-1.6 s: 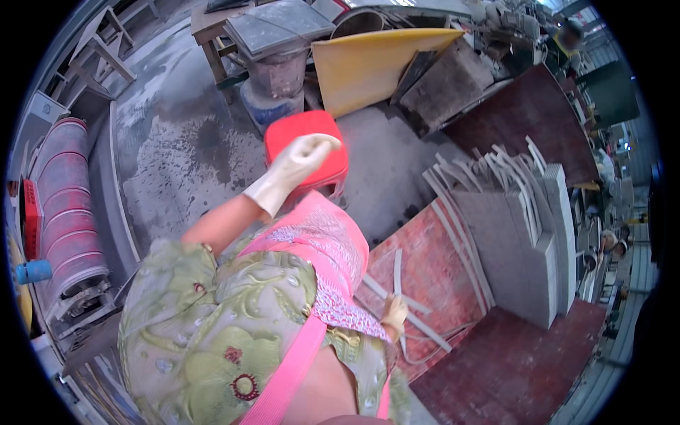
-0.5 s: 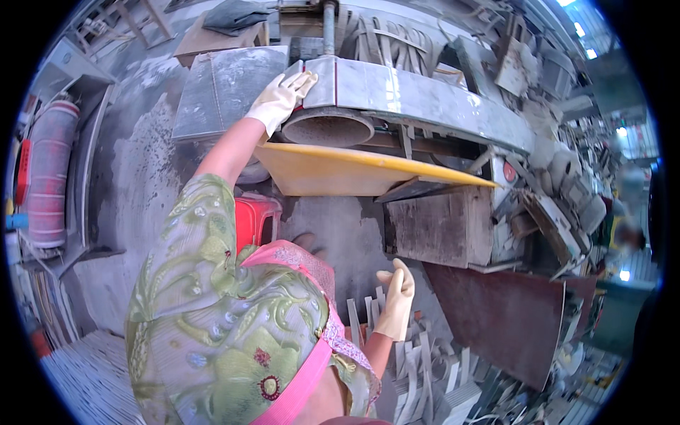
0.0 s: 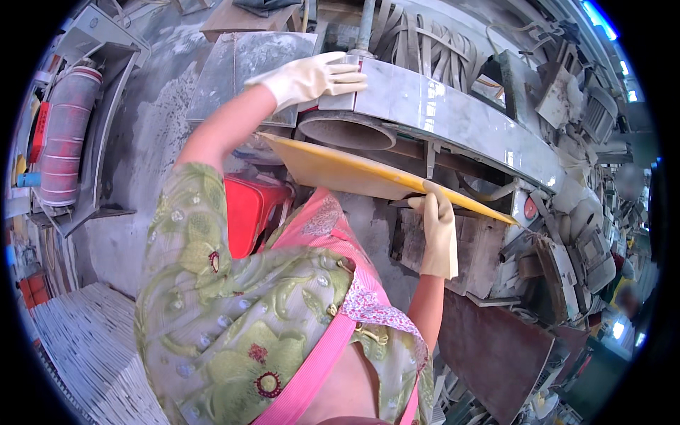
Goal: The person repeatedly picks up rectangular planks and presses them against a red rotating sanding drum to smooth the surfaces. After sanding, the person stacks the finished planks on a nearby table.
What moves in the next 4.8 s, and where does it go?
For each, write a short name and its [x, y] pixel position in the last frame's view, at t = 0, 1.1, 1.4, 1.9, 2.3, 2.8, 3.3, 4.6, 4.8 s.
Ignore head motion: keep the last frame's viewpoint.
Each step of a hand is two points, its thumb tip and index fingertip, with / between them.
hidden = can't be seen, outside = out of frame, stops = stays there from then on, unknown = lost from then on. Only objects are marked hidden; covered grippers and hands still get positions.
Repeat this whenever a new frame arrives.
stack of grey marble tiles: [337, 87] [340, 91] [333, 85] [333, 92] [307, 91] [327, 74] [351, 87] [404, 81] [408, 87]
left hand: [331, 85]/[362, 80] [335, 93]/[362, 92] [312, 77]/[329, 61] [323, 86]/[358, 80] [306, 84]/[307, 83] [334, 73]/[329, 82] [357, 87]/[339, 73] [414, 88]/[388, 60] [423, 90]/[396, 51]
right hand: [430, 196]/[425, 187] [350, 127]/[371, 95] [352, 121]/[367, 92] [368, 109]/[383, 94] [367, 106]/[380, 92] [374, 102]/[388, 90] [363, 109]/[393, 93] [422, 95]/[418, 99] [421, 109]/[442, 106]

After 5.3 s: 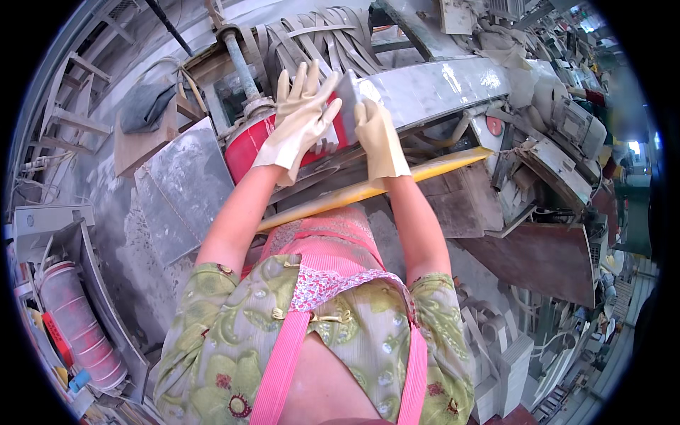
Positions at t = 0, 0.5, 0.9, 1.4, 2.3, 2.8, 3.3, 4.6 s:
left hand: [338, 104]/[336, 73] [341, 104]/[338, 102] [343, 102]/[347, 82] [334, 110]/[336, 97] [327, 113]/[330, 96] [324, 115]/[333, 92] [309, 122]/[320, 101] [295, 81]/[309, 81]
right hand: [352, 106]/[354, 108] [360, 118]/[378, 91] [359, 95]/[353, 101] [381, 107]/[399, 93] [403, 97]/[415, 90] [351, 92]/[347, 99] [420, 96]/[429, 86] [300, 158]/[357, 116]

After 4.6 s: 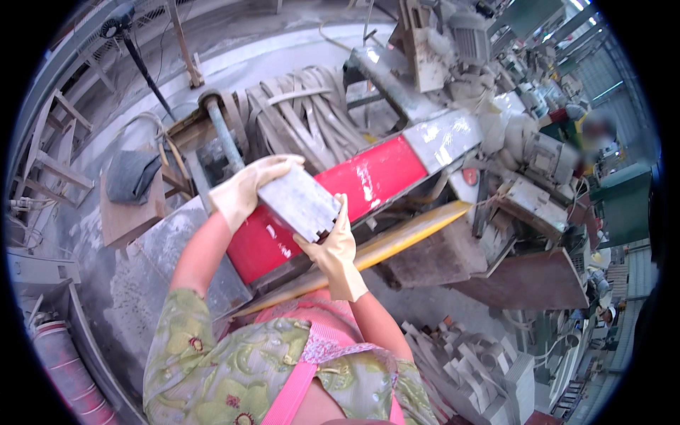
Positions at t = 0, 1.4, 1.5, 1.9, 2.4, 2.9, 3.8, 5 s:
stack of grey marble tiles: [299, 202] [296, 206] [295, 206] [293, 205] [291, 204] [285, 206] [284, 211] outside
left hand: [289, 166]/[300, 162] [273, 182]/[276, 167] [271, 181]/[275, 167] [270, 184]/[267, 168] [266, 186]/[265, 171] [267, 226]/[260, 170] [270, 241]/[259, 169] outside/[418, 418]
right hand: [296, 239]/[347, 193] [301, 235]/[340, 189] [301, 234]/[335, 189] [301, 235]/[322, 192] [292, 237]/[334, 193] [301, 244]/[328, 179] [296, 245]/[323, 184] outside

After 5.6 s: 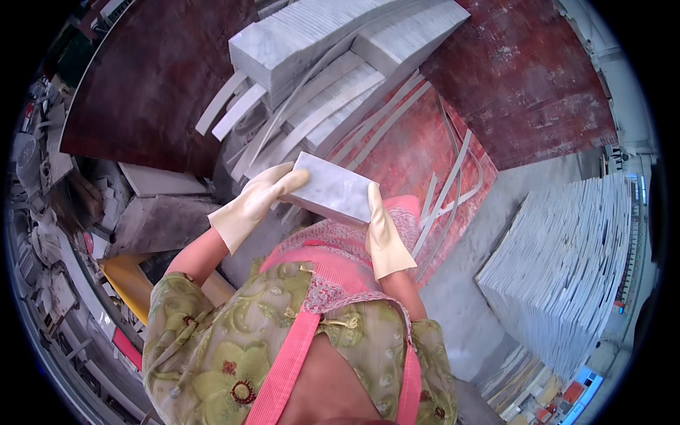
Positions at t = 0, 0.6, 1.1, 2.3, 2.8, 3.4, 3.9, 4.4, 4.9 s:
stack of grey marble tiles: [330, 189] [351, 91] [350, 82] [357, 68] [359, 65] [363, 72] [365, 67] [363, 73] [364, 68]
left hand: [304, 174]/[308, 174] [360, 49]/[343, 79] [361, 41]/[345, 60] [311, 92]/[315, 96] [309, 89]/[313, 95] [305, 98]/[311, 103] [323, 118]/[323, 103] stops
right hand: [377, 183]/[347, 182] [394, 88]/[358, 103] [385, 88]/[355, 117] [352, 78]/[373, 50] [354, 65]/[377, 44] [340, 75]/[351, 46] [427, 94]/[414, 92] [404, 65]/[396, 64] [388, 19]/[402, 10]

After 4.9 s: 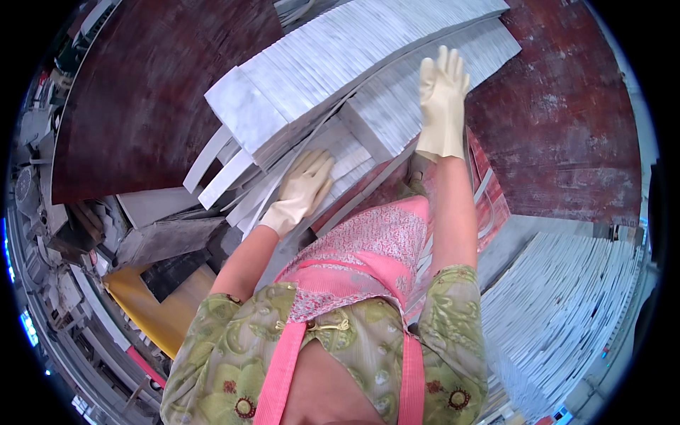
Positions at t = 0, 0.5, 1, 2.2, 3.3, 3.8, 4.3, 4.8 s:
left hand: [329, 180]/[331, 159] [330, 177]/[333, 156] [331, 180]/[334, 160] [322, 133]/[335, 130] [292, 136]/[299, 124] [254, 234]/[267, 233] [207, 291]/[225, 289] [148, 355]/[148, 349]
right hand: [424, 64]/[445, 48] [380, 85]/[392, 69] [412, 146]/[411, 146] [455, 307]/[453, 291] [431, 279]/[424, 263] [390, 250]/[385, 248] [350, 226]/[349, 225] [246, 247]/[248, 242]

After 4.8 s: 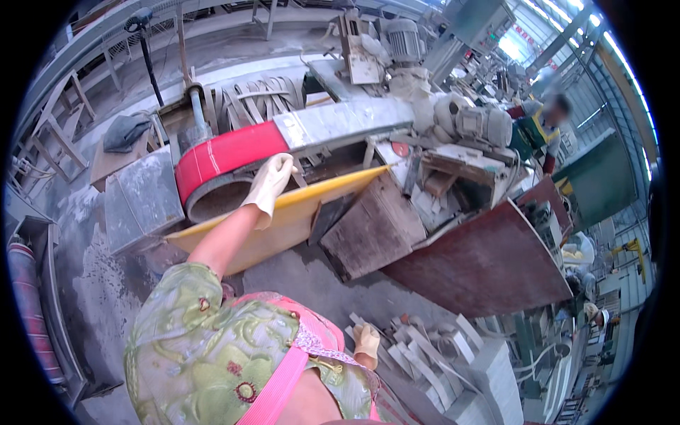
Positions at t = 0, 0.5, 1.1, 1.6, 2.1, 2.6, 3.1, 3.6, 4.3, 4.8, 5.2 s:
stack of grey marble tiles: [285, 132] [285, 132] [279, 135] [284, 129] [281, 126] [294, 128] [307, 119] [311, 117] [313, 117] [320, 114] [315, 115]
left hand: [290, 162]/[289, 161] [260, 146]/[249, 134] [254, 156]/[249, 147] [283, 126]/[286, 138] [278, 123]/[280, 135] [299, 126]/[283, 134] [307, 134]/[306, 124] [319, 122]/[301, 125] [323, 120]/[299, 109] stops
right hand: [365, 323]/[361, 321] [335, 158]/[339, 154] [270, 158]/[285, 134] [302, 135]/[302, 134] [298, 142]/[308, 133] [313, 135]/[327, 123] [331, 121]/[328, 124] [328, 138]/[340, 124] [343, 136]/[356, 122] [335, 120]/[326, 125] [358, 132]/[369, 121]

